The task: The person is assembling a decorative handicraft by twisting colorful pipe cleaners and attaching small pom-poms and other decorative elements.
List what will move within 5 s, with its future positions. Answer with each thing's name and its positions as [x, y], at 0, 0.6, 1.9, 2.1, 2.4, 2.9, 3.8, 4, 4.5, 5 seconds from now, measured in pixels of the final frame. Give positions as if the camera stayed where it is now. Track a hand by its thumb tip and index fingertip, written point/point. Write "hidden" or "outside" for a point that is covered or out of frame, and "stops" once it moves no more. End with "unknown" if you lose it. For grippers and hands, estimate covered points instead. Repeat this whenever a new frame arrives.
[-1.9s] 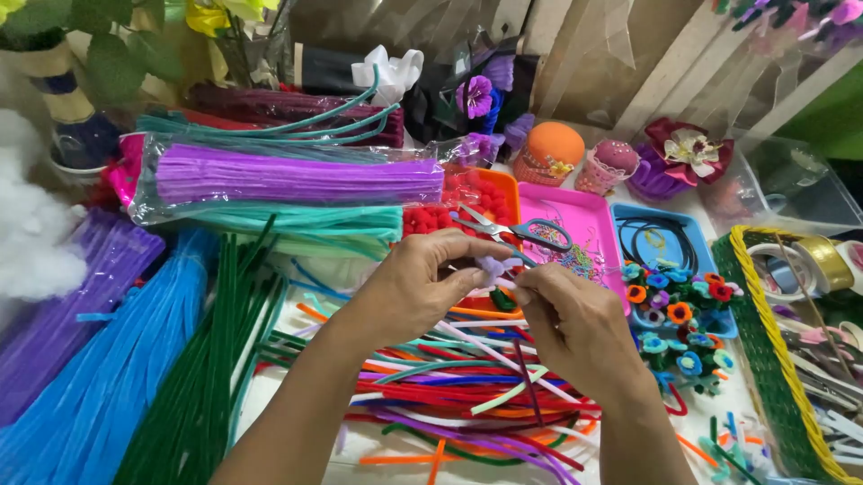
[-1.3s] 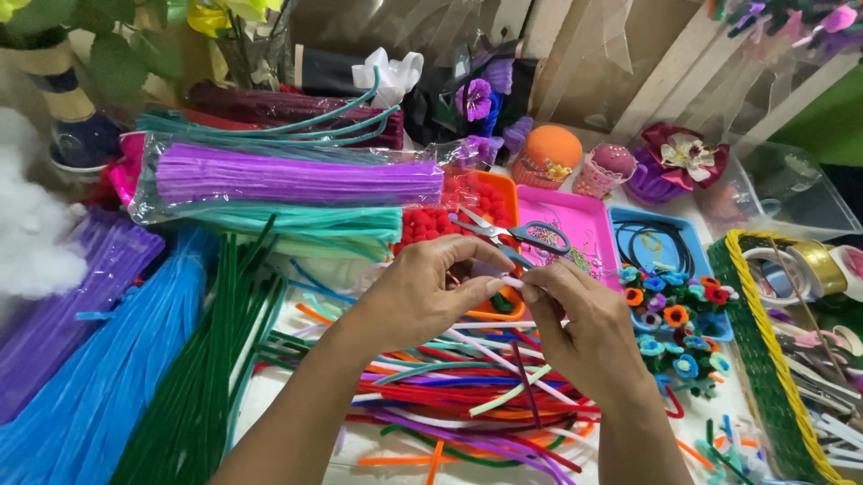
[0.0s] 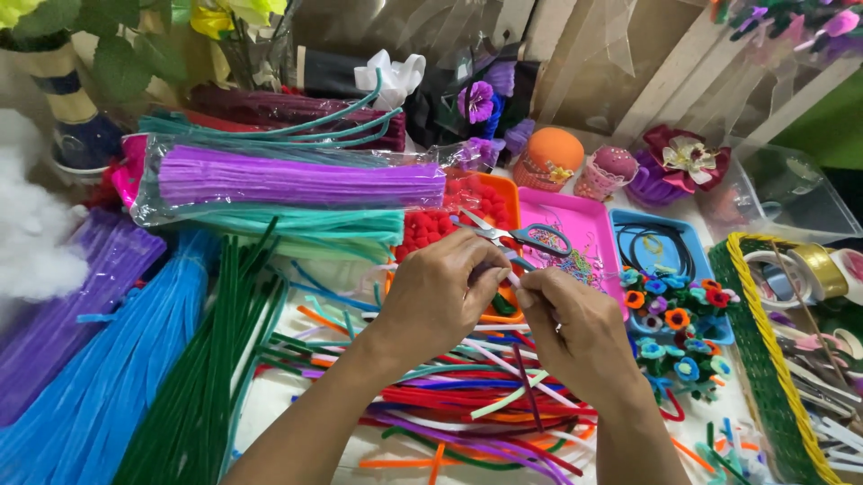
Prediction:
small lavender pipe-cleaner flower: [511, 279] [512, 280] [513, 271] [502, 253] [516, 277] [519, 285] [515, 287] [512, 283] [519, 287] [518, 286]
left hand: [500, 268]/[500, 273] [503, 270]/[501, 277] [504, 267]/[503, 270] [503, 267]/[498, 276] [513, 263]/[514, 268] [516, 279]/[513, 286] stops
right hand: [523, 292]/[521, 296] [522, 296]/[522, 298] [529, 287]/[527, 292] [524, 289]/[519, 300] [536, 290]/[536, 305] [533, 294]/[527, 297] [522, 302]/[519, 300] [520, 303]/[518, 305] [525, 300]/[527, 301] [528, 300]/[522, 296]

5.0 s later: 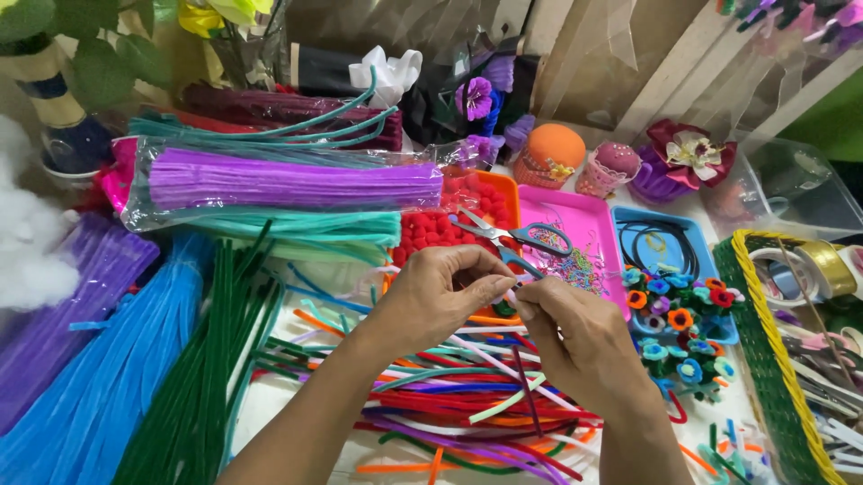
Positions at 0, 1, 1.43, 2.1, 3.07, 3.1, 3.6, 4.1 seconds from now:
left hand: [512, 281]/[512, 290] [513, 286]/[513, 290] [516, 290]/[515, 292] [509, 285]/[512, 288] [515, 284]/[515, 290] [515, 285]/[515, 290] [514, 285]/[516, 286] [512, 274]/[514, 272]
right hand: [524, 306]/[518, 301] [538, 294]/[530, 300] [529, 297]/[526, 302] [531, 298]/[533, 304] [529, 306]/[528, 306] [529, 306]/[529, 305] [545, 291]/[539, 294] [544, 287]/[536, 299]

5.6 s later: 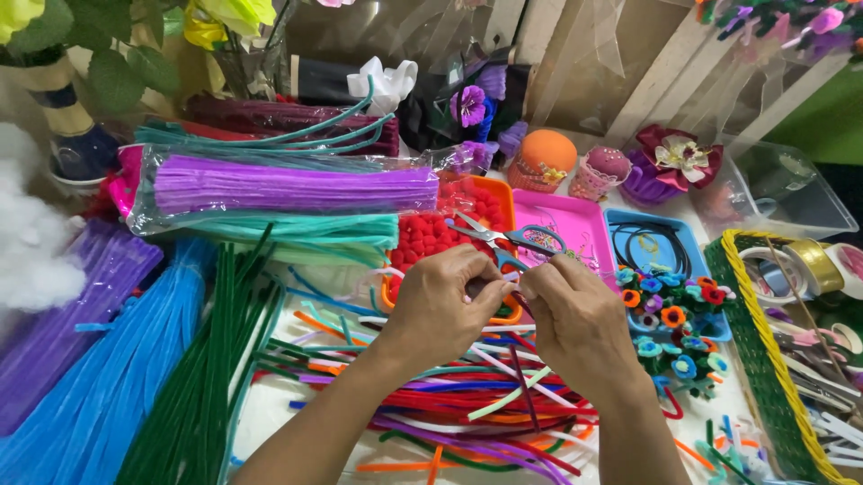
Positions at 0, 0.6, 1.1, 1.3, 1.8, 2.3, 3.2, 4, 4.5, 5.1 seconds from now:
small lavender pipe-cleaner flower: [512, 280] [512, 285] [509, 270] [499, 280] [506, 303] [499, 292] [504, 292] [496, 299] [488, 314] [496, 294]
left hand: [510, 283]/[490, 297] [515, 286]/[498, 302] [508, 260]/[507, 277] [498, 256]/[504, 275] [511, 296]/[500, 302] [506, 276]/[503, 288] [508, 271]/[516, 270] [509, 276]/[506, 287] [509, 293]/[507, 307] [501, 275]/[504, 286]
right hand: [532, 281]/[531, 297] [530, 282]/[528, 297] [523, 284]/[519, 296] [534, 283]/[533, 301] [520, 294]/[521, 299] [529, 287]/[526, 294] [527, 287]/[528, 292] [516, 291]/[516, 301] [510, 309]/[518, 321] [508, 296]/[521, 310]

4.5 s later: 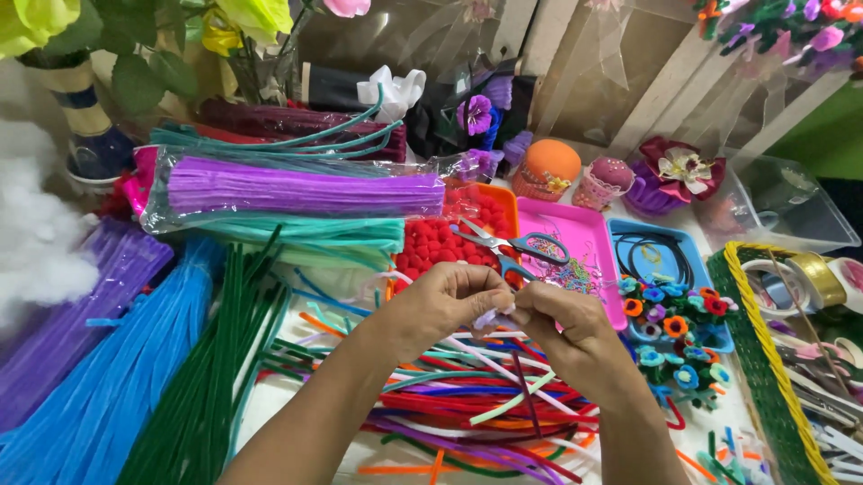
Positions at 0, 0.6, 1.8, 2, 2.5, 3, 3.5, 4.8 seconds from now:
small lavender pipe-cleaner flower: [491, 318] [499, 298] [510, 276] [507, 278] [494, 290] [513, 298] [506, 297] [501, 296]
left hand: [511, 297]/[509, 312] [504, 279]/[507, 290] [510, 277]/[518, 256] [509, 283]/[514, 257] [512, 285]/[520, 262] [512, 286]/[521, 269] [502, 280]/[509, 267] [510, 285]/[511, 280]
right hand: [513, 313]/[520, 326] [511, 301]/[523, 314] [525, 284]/[518, 268] [527, 285]/[517, 273] [523, 290]/[518, 289] [523, 296]/[508, 292] [516, 304]/[503, 299] [531, 287]/[526, 294]

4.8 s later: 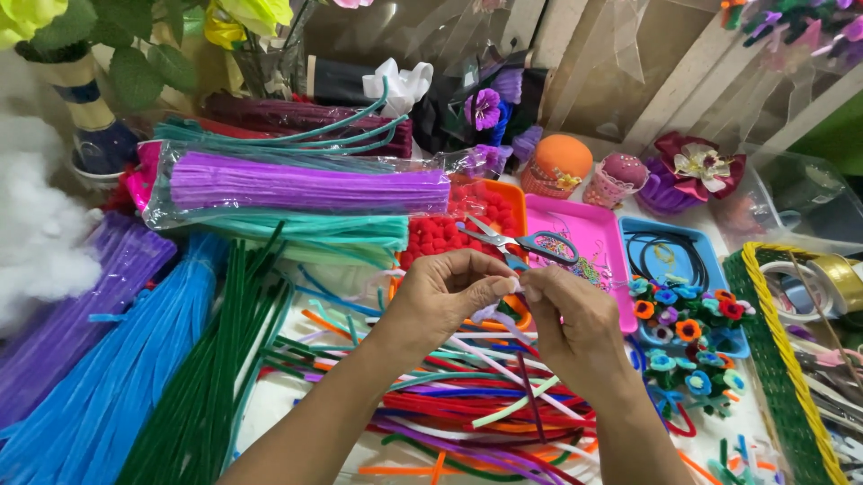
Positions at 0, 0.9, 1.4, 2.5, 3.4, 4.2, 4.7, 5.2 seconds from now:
small lavender pipe-cleaner flower: [502, 296] [496, 293] [516, 285] [495, 284] [471, 306] [462, 346] [458, 339] [481, 315]
left hand: [511, 285]/[513, 280] [498, 268]/[496, 264] [514, 294]/[523, 259] [495, 270]/[500, 264] [474, 298]/[476, 292] [462, 340]/[465, 336] [459, 339]/[462, 323] [474, 329]/[484, 298]
right hand: [533, 288]/[528, 295] [523, 288]/[515, 297] [537, 281]/[525, 290] [519, 286]/[502, 281] [486, 298]/[483, 307] [464, 331]/[464, 335] [469, 326]/[468, 335] [491, 322]/[486, 325]

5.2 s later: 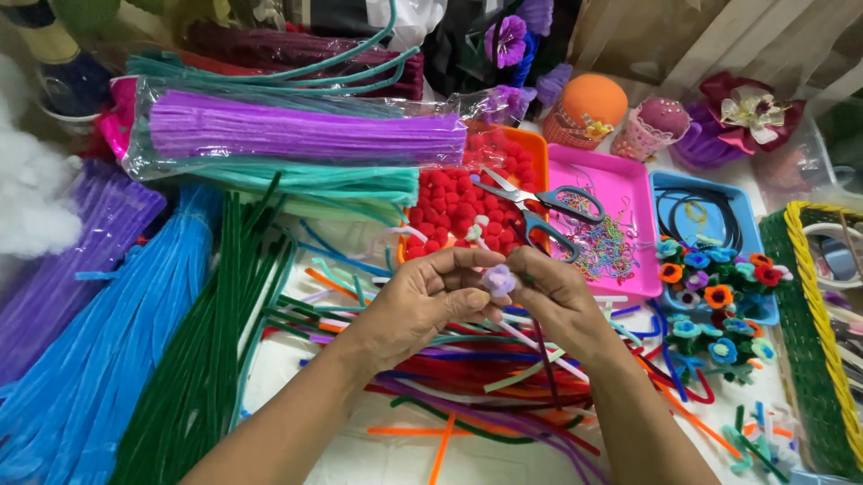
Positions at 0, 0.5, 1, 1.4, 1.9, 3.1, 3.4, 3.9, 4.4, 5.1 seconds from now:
small lavender pipe-cleaner flower: [498, 280] [509, 261] [501, 261] [497, 266] [498, 263] [490, 238] [497, 259] [503, 269] [491, 254] [491, 245]
left hand: [490, 297]/[501, 262] [524, 266]/[522, 247] [498, 255]/[508, 256] [492, 254]/[507, 252] [488, 256]/[500, 254] [498, 243]/[492, 237] [502, 270]/[507, 251] [511, 274]/[504, 264] [492, 251]/[491, 255] [490, 246]/[489, 249]
right hand: [507, 288]/[502, 291] [523, 265]/[507, 253] [511, 258]/[514, 254] [505, 262]/[508, 261] [516, 258]/[505, 263] [496, 246]/[471, 246] [500, 265]/[488, 275] [498, 274]/[491, 283] [504, 249]/[500, 242] [534, 237]/[519, 230]

